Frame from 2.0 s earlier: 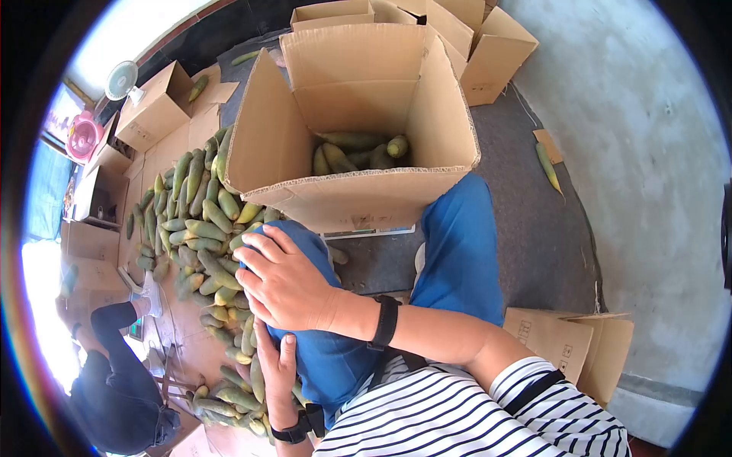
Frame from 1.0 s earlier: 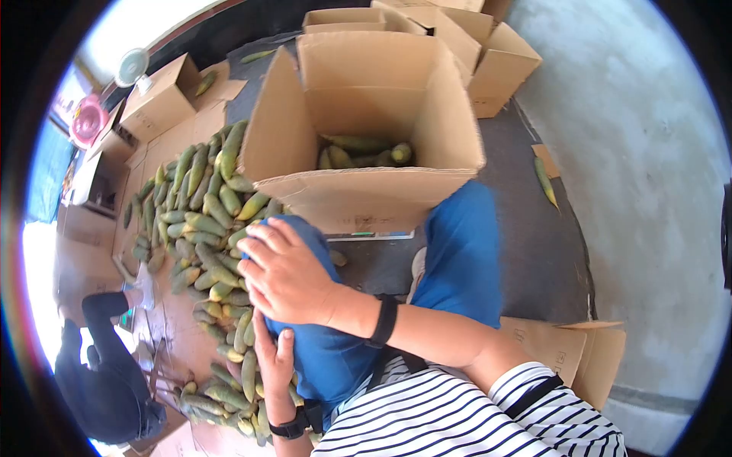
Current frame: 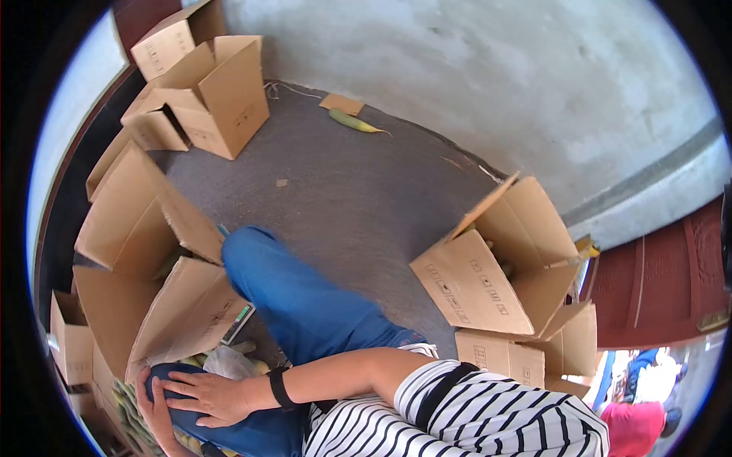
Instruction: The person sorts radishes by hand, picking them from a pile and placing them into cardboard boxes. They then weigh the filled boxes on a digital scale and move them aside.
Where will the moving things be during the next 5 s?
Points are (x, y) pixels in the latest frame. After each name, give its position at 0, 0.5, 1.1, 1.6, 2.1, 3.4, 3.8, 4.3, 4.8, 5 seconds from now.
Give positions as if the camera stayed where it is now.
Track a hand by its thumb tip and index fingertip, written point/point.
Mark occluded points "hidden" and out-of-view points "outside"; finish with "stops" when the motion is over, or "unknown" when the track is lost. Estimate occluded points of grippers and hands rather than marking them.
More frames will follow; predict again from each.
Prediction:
open cardboard box with radishes: (498, 265) (498, 265) (508, 254) (511, 248) (516, 230) stops
left hand: (152, 380)/(147, 371) (147, 368)/(149, 368) (146, 379)/(146, 379) (156, 373)/(149, 371) (160, 387)/(154, 389) (157, 391)/(152, 392) (157, 386)/(153, 387) (139, 395)/(132, 394) (113, 345)/(110, 360) (114, 343)/(116, 345)
right hand: (203, 423)/(170, 400) (390, 257)/(388, 251) (490, 303)/(491, 306) (446, 294)/(442, 300) (337, 269)/(334, 271) (187, 264)/(181, 249) unknown

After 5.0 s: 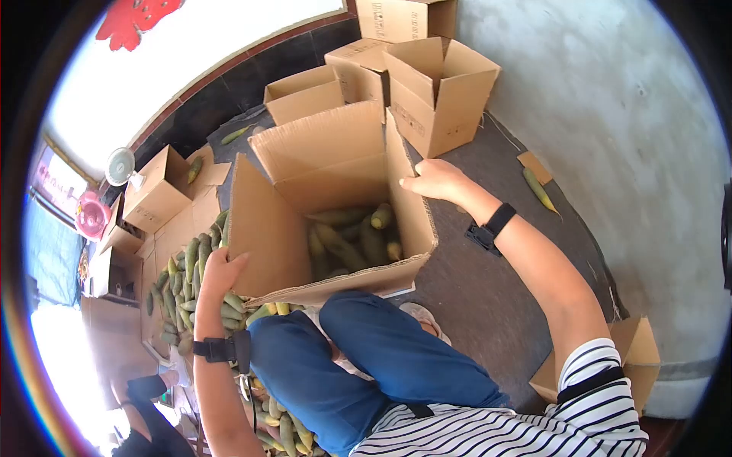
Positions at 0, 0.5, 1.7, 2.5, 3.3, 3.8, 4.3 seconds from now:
open cardboard box with radishes: (332, 211) (391, 216) (564, 323) stops
open cardboard box with upright flaps: (440, 95) (440, 95) (440, 95) (439, 105) (473, 148) (480, 175) (467, 183)
left hand: (246, 255)/(243, 256) (289, 240)/(287, 232) (477, 285)/(467, 273) (482, 247)/(478, 244) (496, 258)/(488, 254) (359, 282)/(352, 274) (285, 333)/(255, 318)
right hand: (406, 183)/(421, 186) (487, 228)/(492, 233) (523, 186)/(523, 184) (450, 87)/(444, 78) (493, 205)/(498, 197) (521, 225)/(529, 223) (539, 209)/(532, 203)

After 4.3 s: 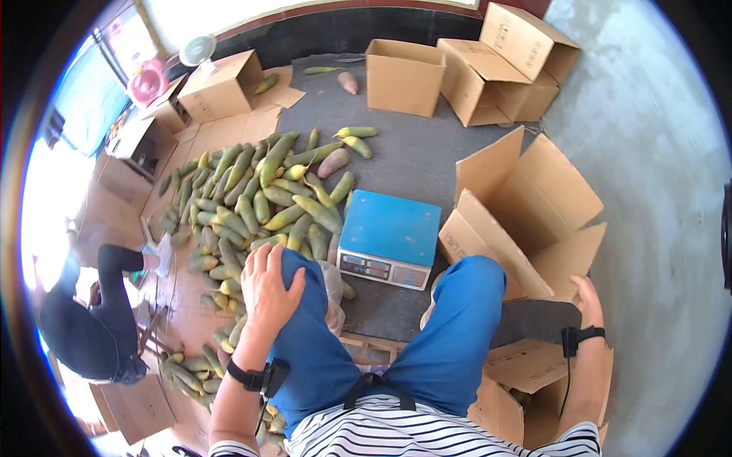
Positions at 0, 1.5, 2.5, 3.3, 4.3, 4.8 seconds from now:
open cardboard box with upright flaps: (520, 219) (400, 175) (407, 173) (402, 179) stops
large plump green radish: hidden hidden hidden hidden (284, 329) (205, 261)
left hand: (299, 273)/(277, 245) (296, 277)/(274, 250) (327, 339)/(314, 305) (257, 333)/(253, 326) (277, 329)/(264, 321) (195, 244)/(162, 213)
right hand: (571, 275)/(567, 267) (503, 197)/(500, 201) (507, 217)/(501, 198) (296, 320)/(284, 290) (287, 306)/(283, 281) (319, 297)/(304, 269)

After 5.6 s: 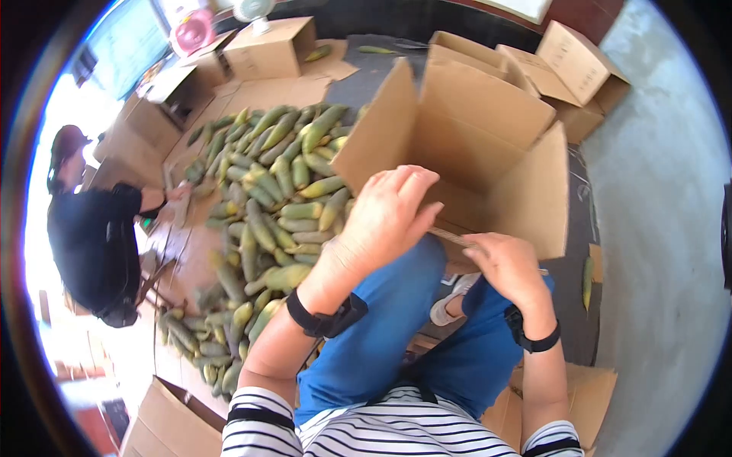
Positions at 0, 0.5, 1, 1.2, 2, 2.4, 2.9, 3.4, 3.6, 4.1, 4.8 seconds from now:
green radish with long root: hidden (256, 327) (256, 327) (254, 325) (266, 320) (163, 312) (348, 180) hidden hidden hidden hidden
green radish with yellow end: hidden hidden hidden (239, 321) (239, 321) (239, 321) (239, 321) (239, 321) (239, 321) (241, 327) (244, 337)
left hand: (432, 208)/(433, 176) (214, 298)/(177, 279) (220, 303)/(195, 287) (275, 318)/(261, 301) (280, 322)/(269, 303) (176, 311)/(155, 318) (402, 202)/(316, 129) (344, 241)/(329, 219) (276, 292)/(267, 284) (246, 314)/(239, 300) (255, 342)/(241, 327)

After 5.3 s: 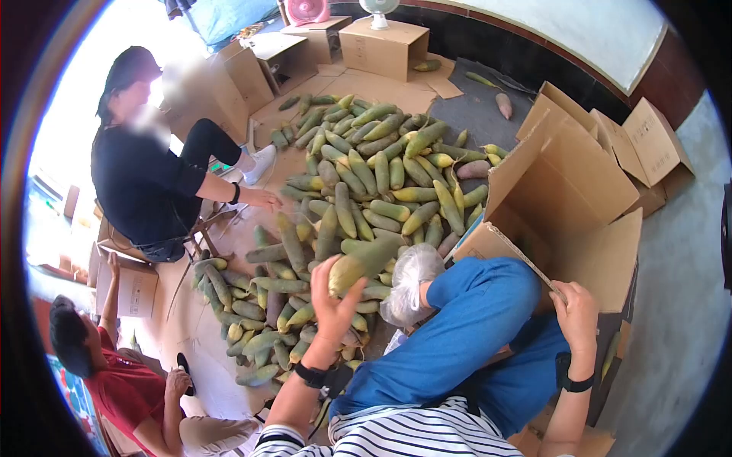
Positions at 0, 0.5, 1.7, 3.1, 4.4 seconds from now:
open cardboard box with upright flaps: (558, 217) (555, 211) (531, 215) (533, 209) (538, 215)
large plump green radish: (367, 252) (367, 252) (367, 252) (380, 261) hidden
left hand: (363, 280)/(339, 258) (557, 285)/(561, 242) (367, 303)/(363, 292) (388, 277)/(366, 251) (383, 289)/(377, 276)

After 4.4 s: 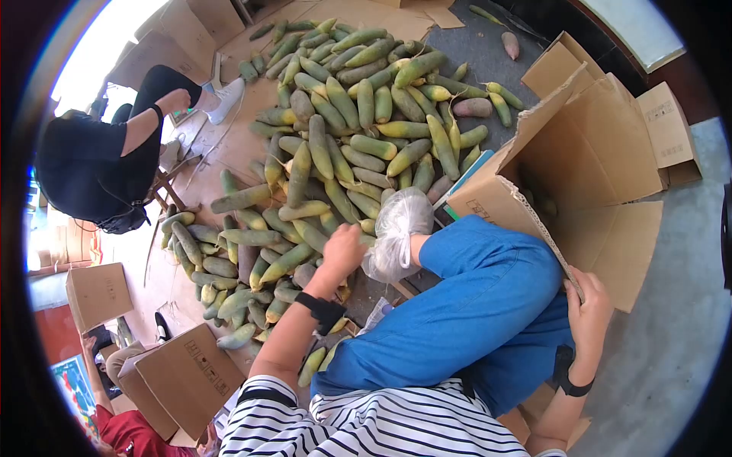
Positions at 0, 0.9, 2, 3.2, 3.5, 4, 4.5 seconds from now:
open cardboard box with upright flaps: (566, 189) (561, 181) (603, 213) (611, 227) (607, 231) (602, 227) (603, 220)
left hand: (365, 247)/(358, 230) (330, 249)/(329, 245) (495, 344)/(511, 280) (458, 342)/(412, 279) (437, 324)/(378, 268) (428, 313)/(382, 258) (433, 310)/(387, 251)
right hand: (571, 285)/(573, 271) (571, 287)/(573, 268) (569, 286)/(573, 281) (565, 283)/(571, 282) (573, 287)/(571, 285) (562, 295)/(568, 289) (575, 296)/(577, 282)

